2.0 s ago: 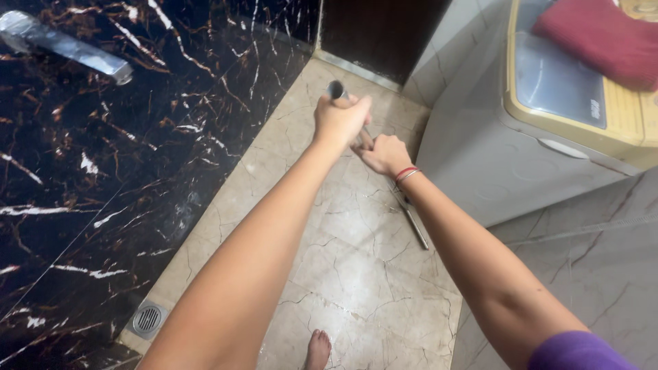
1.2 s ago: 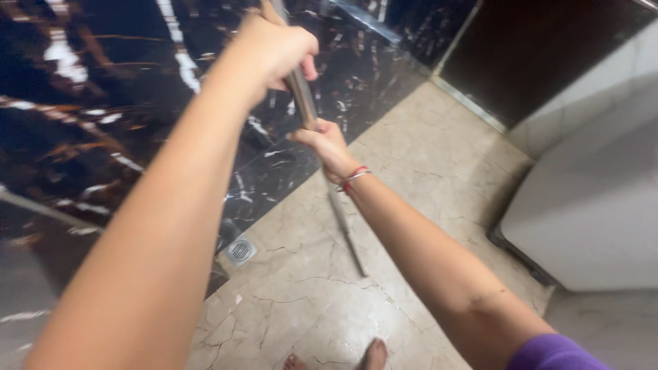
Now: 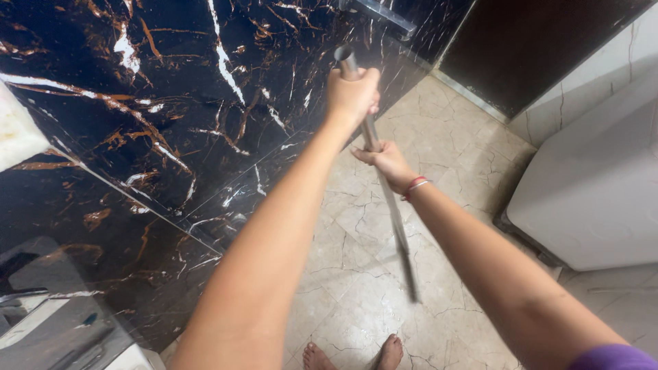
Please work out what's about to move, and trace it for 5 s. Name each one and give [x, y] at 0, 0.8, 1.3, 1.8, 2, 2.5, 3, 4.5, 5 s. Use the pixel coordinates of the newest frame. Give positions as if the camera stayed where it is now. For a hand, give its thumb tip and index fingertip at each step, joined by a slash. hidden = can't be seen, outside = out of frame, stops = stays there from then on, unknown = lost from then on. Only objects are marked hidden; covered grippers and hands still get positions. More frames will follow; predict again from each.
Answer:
steel long-handled floor squeegee: [382, 177] [245, 178] [389, 118] [449, 67] [418, 86] [334, 118] [263, 210] outside outside
left hand: [377, 73]/[373, 86] outside/[209, 14] outside [451, 27]/[437, 35] [413, 61]/[399, 69] [320, 81]/[317, 86] [143, 104]/[137, 105] outside outside
right hand: [354, 154]/[370, 163] [200, 131]/[217, 136] [368, 83]/[378, 97] [431, 79]/[444, 85] [410, 98]/[418, 103] [324, 132]/[335, 131] [199, 189]/[221, 193] [510, 14]/outside [490, 22]/[496, 5]

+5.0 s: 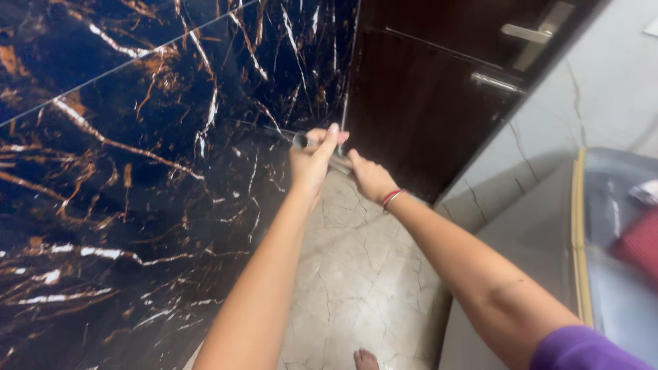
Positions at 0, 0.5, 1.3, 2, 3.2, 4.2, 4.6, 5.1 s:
steel long-handled floor squeegee: [350, 166] [333, 171] [238, 245] outside [376, 190] outside outside [235, 299]
left hand: [335, 129]/[341, 139] [316, 147]/[319, 160] [163, 251]/[171, 258] outside [375, 180]/[371, 187] outside outside [187, 301]/[191, 312]
right hand: [350, 177]/[351, 159] [325, 191]/[323, 181] [225, 266]/[227, 262] outside [375, 199]/[379, 196] outside outside [235, 304]/[246, 285]

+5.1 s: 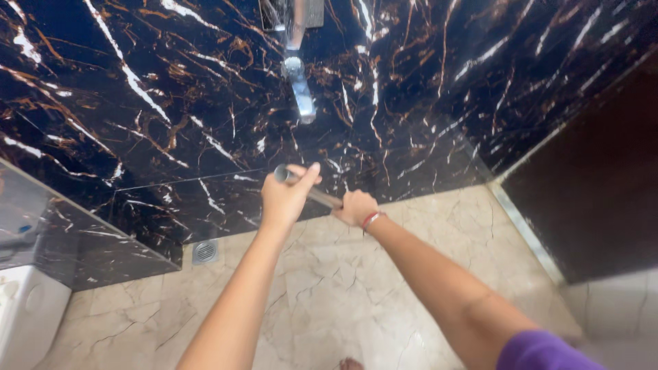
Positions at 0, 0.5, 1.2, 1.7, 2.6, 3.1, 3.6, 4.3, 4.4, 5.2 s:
steel long-handled floor squeegee: [339, 205] [328, 217] [103, 237] [104, 267] [453, 243] [364, 259] [380, 233] [423, 194] [422, 191] [393, 194]
left hand: [318, 167]/[314, 179] [272, 179]/[274, 194] outside outside [499, 240]/[482, 202] [396, 258]/[390, 244] [430, 229]/[425, 222] [465, 184]/[456, 177] [460, 180]/[450, 170] [426, 186]/[423, 181]
right hand: [333, 215]/[348, 210] [308, 223]/[321, 220] [65, 233]/[93, 234] [110, 250]/[126, 230] [576, 159]/[564, 189] [474, 231]/[469, 247] [481, 195]/[478, 212] [542, 124]/[539, 142] [546, 119]/[542, 138] [476, 143]/[481, 157]

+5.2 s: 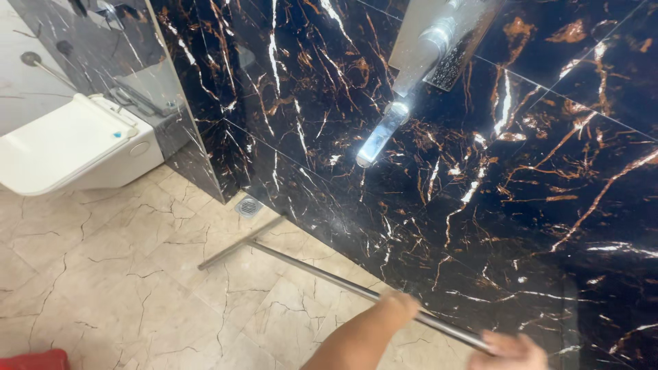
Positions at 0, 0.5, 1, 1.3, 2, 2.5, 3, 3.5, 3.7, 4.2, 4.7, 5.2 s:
steel long-handled floor squeegee: [370, 295] [405, 325] [381, 330] [382, 327] [321, 264] [244, 154] outside [66, 196] [36, 168] outside outside outside
left hand: [411, 321]/[414, 314] [461, 355]/[467, 349] [422, 358]/[431, 345] [419, 352]/[423, 342] [351, 282]/[360, 271] [268, 181]/[279, 170] outside [4, 224]/[48, 212] [53, 163]/[91, 157] [8, 85]/[15, 93] outside outside
right hand: [503, 332]/[494, 351] [559, 337]/[551, 358] outside outside [443, 279]/[435, 299] [272, 43]/[284, 88] outside outside outside outside outside outside

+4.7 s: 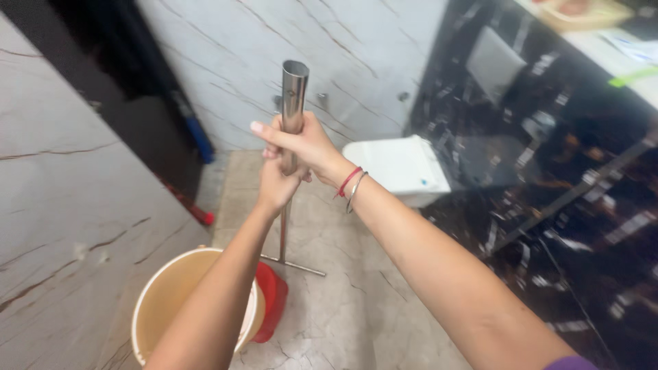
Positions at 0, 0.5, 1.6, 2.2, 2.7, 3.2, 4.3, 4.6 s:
steel long-handled floor squeegee: [286, 195] [203, 167] [181, 176] [213, 173] [190, 196] [121, 266] outside outside
beige plastic bucket with mug: [195, 313] [195, 313] [200, 297] [183, 260] [160, 301] outside outside outside
red plastic stool: [267, 301] [267, 301] [276, 278] [255, 275] [239, 322] outside outside outside
left hand: [307, 163]/[306, 164] [244, 250]/[210, 246] [260, 257]/[235, 245] [233, 172]/[235, 176] [215, 199]/[213, 207] [169, 276]/[167, 283] outside outside
right hand: [255, 122]/[274, 141] [150, 110]/[179, 131] [131, 143]/[152, 153] [172, 140]/[185, 144] [144, 181]/[165, 187] [65, 283]/[94, 285] outside outside

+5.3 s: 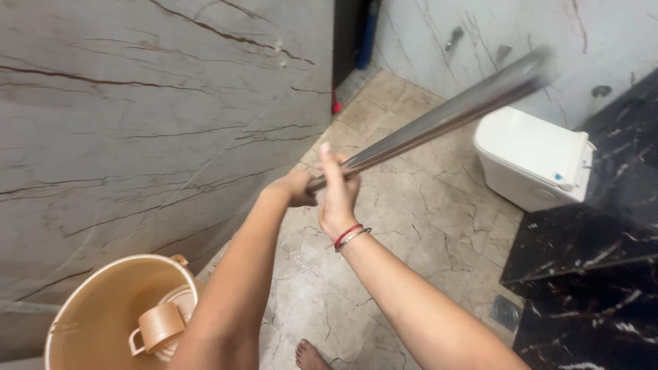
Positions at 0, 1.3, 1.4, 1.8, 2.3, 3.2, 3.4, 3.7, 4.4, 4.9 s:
steel long-handled floor squeegee: [321, 182] [657, 320] [638, 316] [435, 247] [334, 189] [637, 293] outside [648, 251] [424, 117] [502, 179]
left hand: [315, 205]/[314, 192] outside/[638, 311] [633, 323]/[613, 304] [446, 246]/[438, 232] [349, 194]/[333, 187] outside outside [652, 271]/[634, 260] [438, 135]/[431, 125] [541, 196]/[537, 189]
right hand: [333, 148]/[335, 165] outside outside [547, 220]/[543, 240] [382, 153]/[377, 171] outside outside outside [525, 76]/[514, 94] outside

